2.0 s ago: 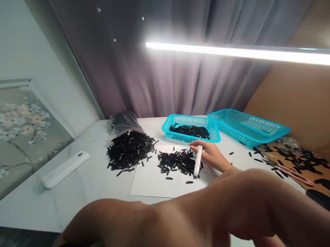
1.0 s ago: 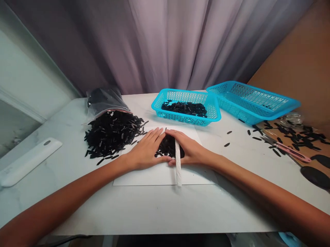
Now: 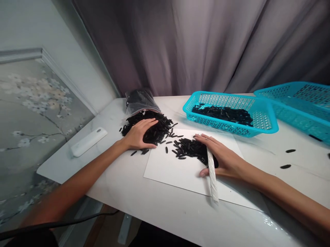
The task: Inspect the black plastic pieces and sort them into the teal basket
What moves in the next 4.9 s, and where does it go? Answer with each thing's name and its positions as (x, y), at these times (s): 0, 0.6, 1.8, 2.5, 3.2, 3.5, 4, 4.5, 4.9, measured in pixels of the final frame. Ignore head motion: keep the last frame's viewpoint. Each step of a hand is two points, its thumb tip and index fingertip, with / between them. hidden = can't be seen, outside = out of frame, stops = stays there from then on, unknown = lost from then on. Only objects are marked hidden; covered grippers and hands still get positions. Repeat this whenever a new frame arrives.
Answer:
white wrapped craft knife: (212, 174) (209, 170) (214, 172) (222, 166) (235, 181) (239, 187) (239, 187) (238, 182) (261, 155)
small heap of black plastic pieces: (193, 150) (192, 148) (199, 149) (202, 154) stops
handful of black plastic pieces: (157, 131) (182, 142) hidden hidden hidden hidden hidden hidden hidden
black plastic piece: hidden hidden hidden (206, 144) (210, 143) (210, 144) (211, 145) (214, 145) (231, 108)
left hand: (157, 147)/(158, 121) (192, 152)/(193, 138) (202, 166)/(205, 135) (202, 149)/(203, 143) (206, 144)/(208, 143) (207, 145)/(207, 144) (209, 148)/(208, 145) (209, 147)/(211, 147) (229, 106)/(226, 104)
right hand: (200, 173)/(195, 137) (197, 168)/(195, 134) (201, 173)/(201, 131) (212, 147)/(211, 144) (213, 145)/(211, 142) (213, 146)/(211, 143) (214, 148)/(213, 145) (215, 146)/(215, 143) (226, 133)/(221, 131)

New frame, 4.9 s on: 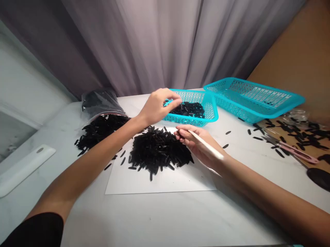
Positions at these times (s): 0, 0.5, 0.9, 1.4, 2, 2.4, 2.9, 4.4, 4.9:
white wrapped craft knife: (205, 143) (216, 145) (211, 157) (214, 150) (221, 149) (215, 156) (222, 150) (218, 137) (220, 139)
black plastic piece: hidden (177, 132) (176, 134) (176, 132) (177, 131) (177, 132) (178, 133) (174, 119) hidden
left hand: (179, 102)/(178, 101) (174, 132)/(174, 132) (175, 136)/(176, 135) (173, 132)/(174, 132) (175, 131)/(173, 133) (177, 131)/(176, 134) (178, 131)/(177, 136) (175, 120)/(172, 126) (182, 116)/(183, 117)

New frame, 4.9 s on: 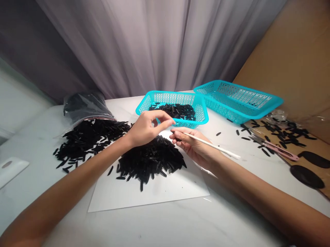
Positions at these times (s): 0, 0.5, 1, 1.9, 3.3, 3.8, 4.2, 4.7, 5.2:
white wrapped craft knife: (210, 144) (210, 150) (213, 156) (210, 160) (207, 154) (198, 142) (201, 141) (209, 133) (216, 133)
black plastic piece: (172, 131) (167, 139) (167, 140) (166, 140) (167, 136) (156, 100) hidden hidden hidden
left hand: (172, 120)/(174, 122) (163, 139)/(164, 140) (164, 140)/(164, 139) (164, 137)/(164, 143) (165, 139)/(166, 138) (156, 105)/(155, 99) (173, 134)/(172, 135) (170, 132)/(172, 132) (170, 132)/(170, 132)
right hand: (172, 132)/(170, 131) (167, 140)/(166, 140) (167, 140)/(166, 137) (169, 140)/(166, 137) (168, 143)/(168, 140) (168, 139)/(168, 135) (171, 136)/(170, 131) (174, 130)/(172, 130) (173, 130)/(171, 132)

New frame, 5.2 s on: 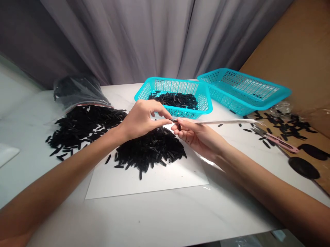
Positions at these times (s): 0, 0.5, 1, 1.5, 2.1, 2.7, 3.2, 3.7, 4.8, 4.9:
right hand: (175, 119)/(172, 121) (176, 118)/(173, 123) (175, 120)/(176, 122) (178, 115)/(180, 123) (180, 114)/(179, 121) (178, 122)/(172, 115) (177, 118)/(174, 121) stops

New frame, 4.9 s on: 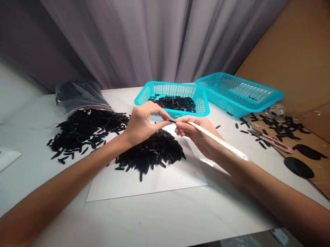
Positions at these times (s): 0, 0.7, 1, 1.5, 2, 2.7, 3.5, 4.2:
white wrapped craft knife: (217, 139) (214, 142) (205, 121) (194, 146) (191, 145) stops
small heap of black plastic pieces: (150, 150) (150, 150) (150, 150) (150, 148) (146, 148) (141, 141) (139, 146) (146, 143)
left hand: (173, 121)/(170, 120) (172, 122)/(169, 119) (174, 147)/(169, 133) (149, 152)/(154, 124) (148, 168)/(148, 128) (144, 145)/(139, 132) (133, 127)/(135, 123) (153, 143)/(150, 124)
right hand: (175, 124)/(175, 125) (176, 120)/(177, 121) (198, 105)/(197, 103) (195, 128)/(184, 128) (148, 174)/(142, 128) (142, 150)/(140, 131) (143, 131)/(143, 125) (149, 127)/(150, 129)

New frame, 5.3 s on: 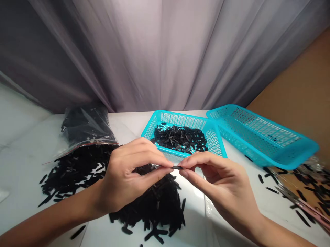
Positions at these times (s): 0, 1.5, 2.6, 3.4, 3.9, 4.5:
left hand: (172, 167)/(174, 168) (160, 180)/(162, 176) (167, 172)/(168, 173) (167, 169)/(169, 168) (167, 170)/(169, 170) (162, 182)/(162, 172)
right hand: (181, 169)/(182, 169) (185, 157)/(179, 149) (173, 176)/(171, 173) (177, 173)/(177, 174) (176, 172)/(176, 171) (189, 150)/(186, 141)

